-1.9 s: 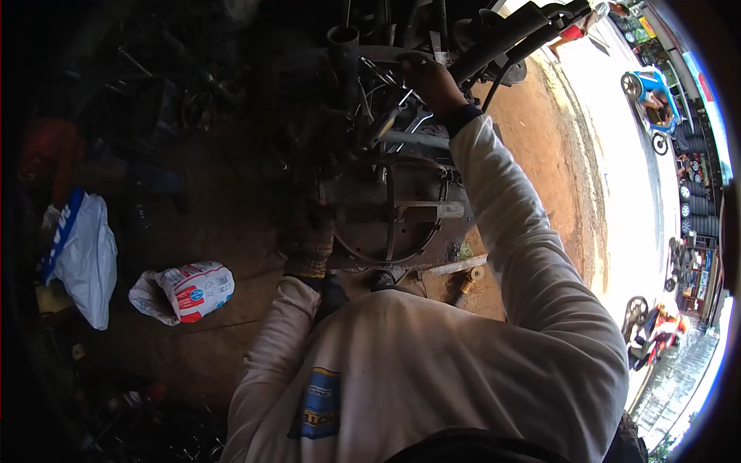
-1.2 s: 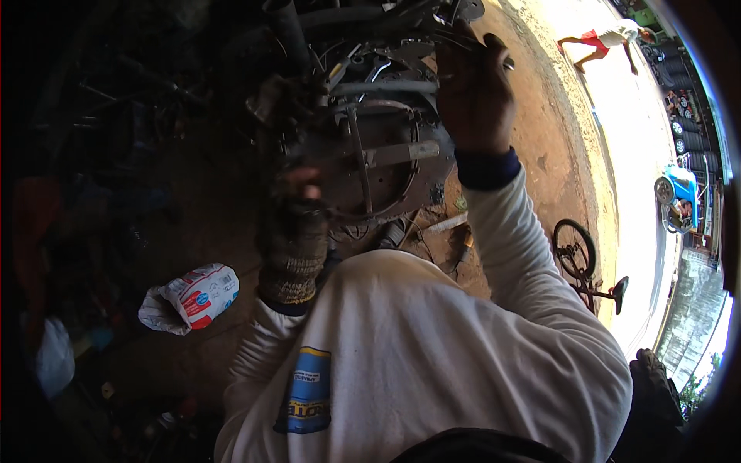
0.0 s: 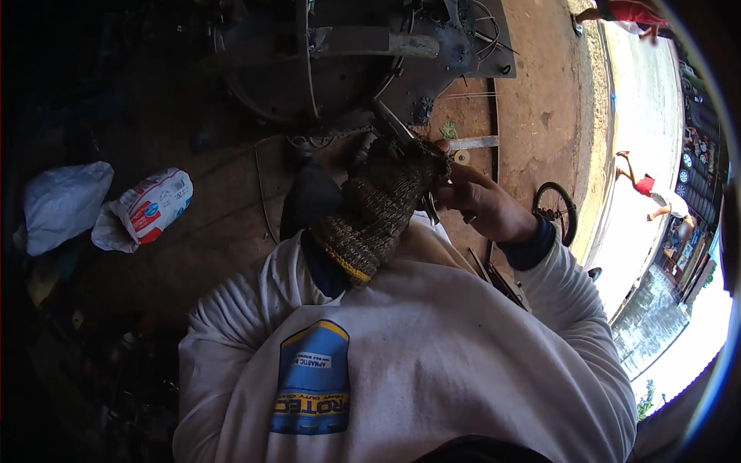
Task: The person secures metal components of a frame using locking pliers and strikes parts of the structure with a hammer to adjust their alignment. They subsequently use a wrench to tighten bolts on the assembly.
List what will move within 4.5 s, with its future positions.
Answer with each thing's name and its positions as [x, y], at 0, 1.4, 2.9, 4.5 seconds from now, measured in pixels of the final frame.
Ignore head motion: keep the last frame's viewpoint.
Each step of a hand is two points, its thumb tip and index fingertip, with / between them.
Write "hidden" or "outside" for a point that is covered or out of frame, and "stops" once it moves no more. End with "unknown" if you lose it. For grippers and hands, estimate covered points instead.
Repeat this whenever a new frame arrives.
metal locking pliers: [408, 144] [415, 126] [410, 126] [446, 157]
left hand: [417, 190]/[442, 153] [430, 168]/[437, 134] [440, 160]/[454, 166] [433, 147]/[440, 130]
right hand: [459, 187]/[412, 170] [465, 160]/[434, 161] [439, 180]/[432, 185] [514, 233]/[490, 235]

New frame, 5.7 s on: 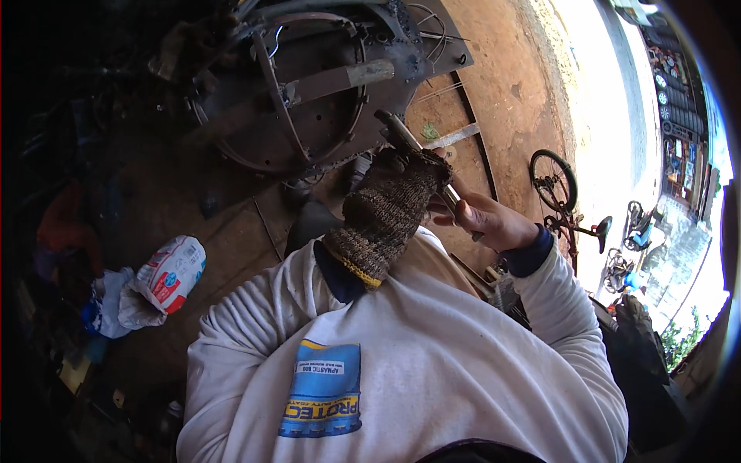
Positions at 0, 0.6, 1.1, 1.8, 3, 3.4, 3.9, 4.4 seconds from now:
metal locking pliers: [424, 160] [392, 150] [420, 176] [428, 149] [437, 150] [437, 155] [440, 158] [443, 154]
left hand: [427, 198]/[436, 156] [334, 171]/[389, 145] [351, 166]/[395, 138] [403, 142]/[430, 143] [414, 150]/[437, 150] [421, 161]/[435, 152] [429, 167]/[435, 148] [432, 168]/[430, 140]
right hand: [467, 208]/[430, 165] [444, 188]/[408, 173] [430, 163]/[407, 168] [436, 176]/[429, 191] [444, 141]/[466, 192] [463, 177]/[478, 179] [470, 191]/[486, 186] [456, 135]/[444, 146]

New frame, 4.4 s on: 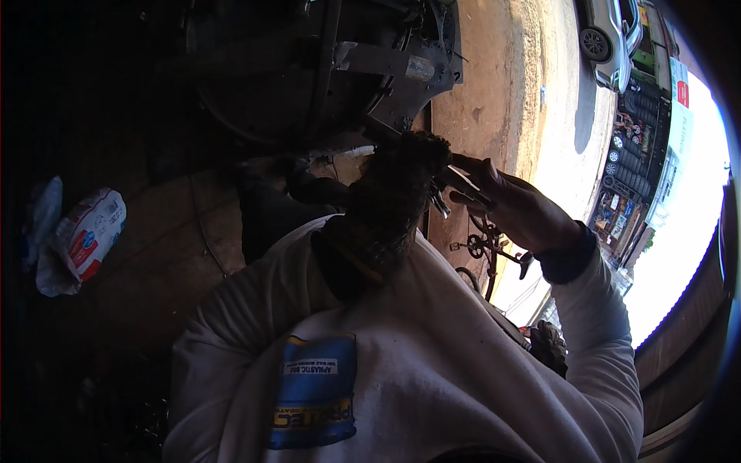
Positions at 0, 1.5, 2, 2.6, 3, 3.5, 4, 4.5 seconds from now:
metal locking pliers: [446, 175] [444, 170] [445, 164] [442, 170] [441, 168] [391, 142] [397, 150] [396, 155]
left hand: [425, 183]/[431, 155] [427, 159]/[435, 161] [432, 174]/[434, 166] [409, 165]/[410, 155] [427, 175]/[430, 161] [446, 182]/[451, 171] [448, 208]/[446, 191] [436, 216]/[447, 192]
right hand: [482, 167]/[448, 167] [451, 187]/[427, 177] [440, 196]/[425, 206] [433, 204]/[421, 206] [434, 211]/[422, 200] [427, 205]/[436, 219] [424, 223]/[428, 219] [538, 85]/[498, 73]

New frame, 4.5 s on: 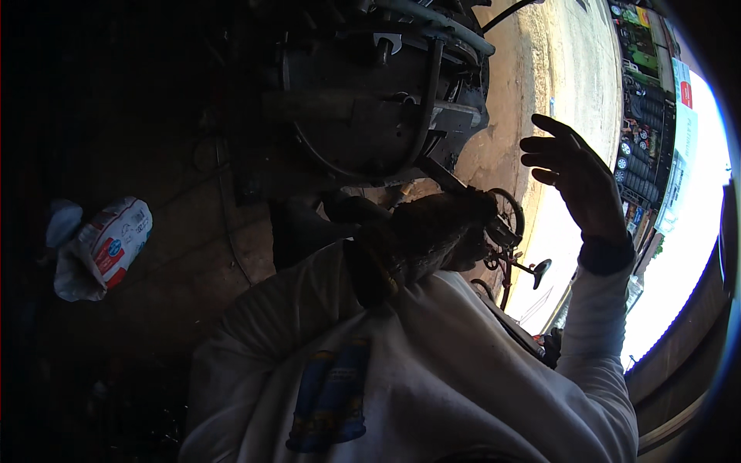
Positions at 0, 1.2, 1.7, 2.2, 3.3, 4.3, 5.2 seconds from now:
metal locking pliers: [457, 191] [475, 205] stops
silver locking pliers with knurled handle: hidden hidden hidden hidden hidden [330, 254] [350, 219]
left hand: [486, 239]/[491, 219] [321, 234]/[315, 224] [278, 293]/[275, 291] [287, 313]/[283, 310] [362, 283]/[352, 197] [300, 258]/[297, 206] [320, 195]/[338, 184]
right hand: [564, 143]/[534, 126] [506, 100]/[497, 91] outside outside [659, 93]/[660, 68] [391, 295]/[371, 285] [404, 282]/[383, 283]

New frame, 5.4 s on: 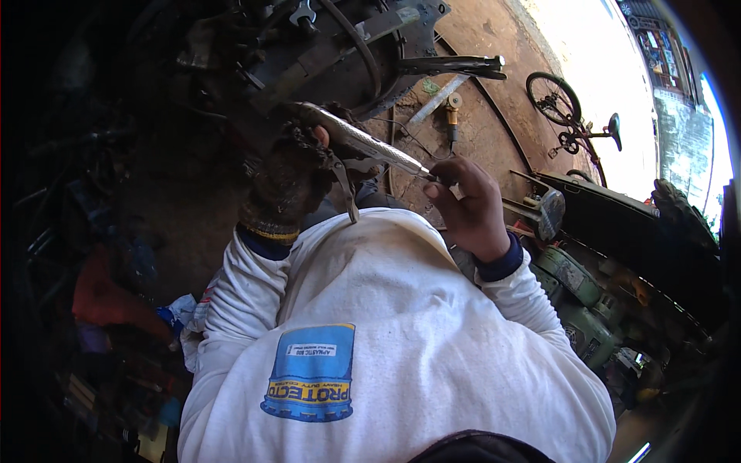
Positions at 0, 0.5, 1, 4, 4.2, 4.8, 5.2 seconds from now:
silver locking pliers with knurled handle: [359, 140] [392, 156] [379, 140] [364, 134] [367, 123] [396, 157] [402, 172]
left hand: [319, 141]/[330, 129] [377, 176]/[386, 149] [349, 158]/[380, 147] [356, 149]/[384, 141] [356, 151]/[385, 148] [358, 152]/[373, 146] [389, 188]/[398, 159]
right hand: [428, 183]/[431, 173] [404, 227]/[392, 215] [400, 194]/[377, 190] [395, 193]/[392, 145] [401, 175]/[400, 132] [433, 183]/[454, 183] [435, 178]/[422, 154]

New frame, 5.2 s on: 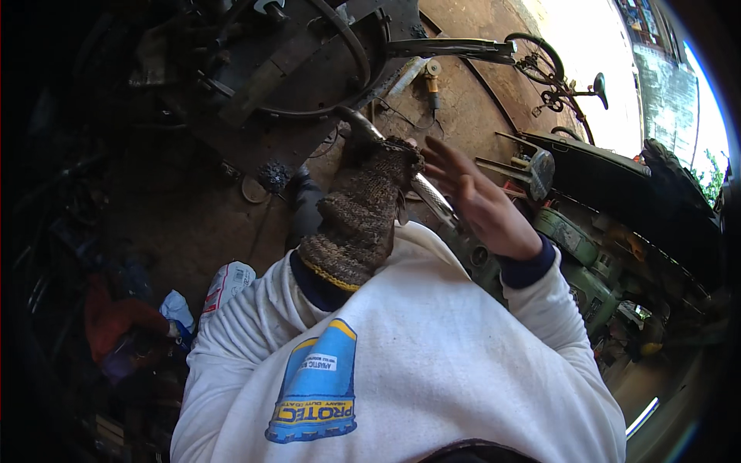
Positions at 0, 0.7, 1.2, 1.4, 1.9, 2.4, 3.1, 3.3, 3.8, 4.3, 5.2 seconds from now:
silver locking pliers with knurled handle: [408, 171] [379, 156] [374, 156] [365, 153] [367, 148] [364, 145] [362, 154] [364, 152] [364, 157] [364, 167] [314, 174]
left hand: [395, 189]/[402, 156] [362, 168]/[372, 138] [359, 180]/[355, 143] [304, 181]/[292, 151] [370, 182]/[382, 156] [345, 174]/[372, 144] [365, 188]/[372, 152] [367, 190]/[370, 157] [379, 193]/[374, 157] [377, 200]/[374, 167] [279, 148]/[328, 152]
right hand: [451, 183]/[426, 147] [400, 217]/[363, 180] [380, 198]/[357, 186] [382, 190]/[360, 195] [375, 189]/[348, 179] [384, 190]/[357, 201] [367, 198]/[354, 205] [368, 221]/[359, 218] [372, 227]/[365, 226] [365, 229]/[364, 226] [427, 166]/[418, 166]

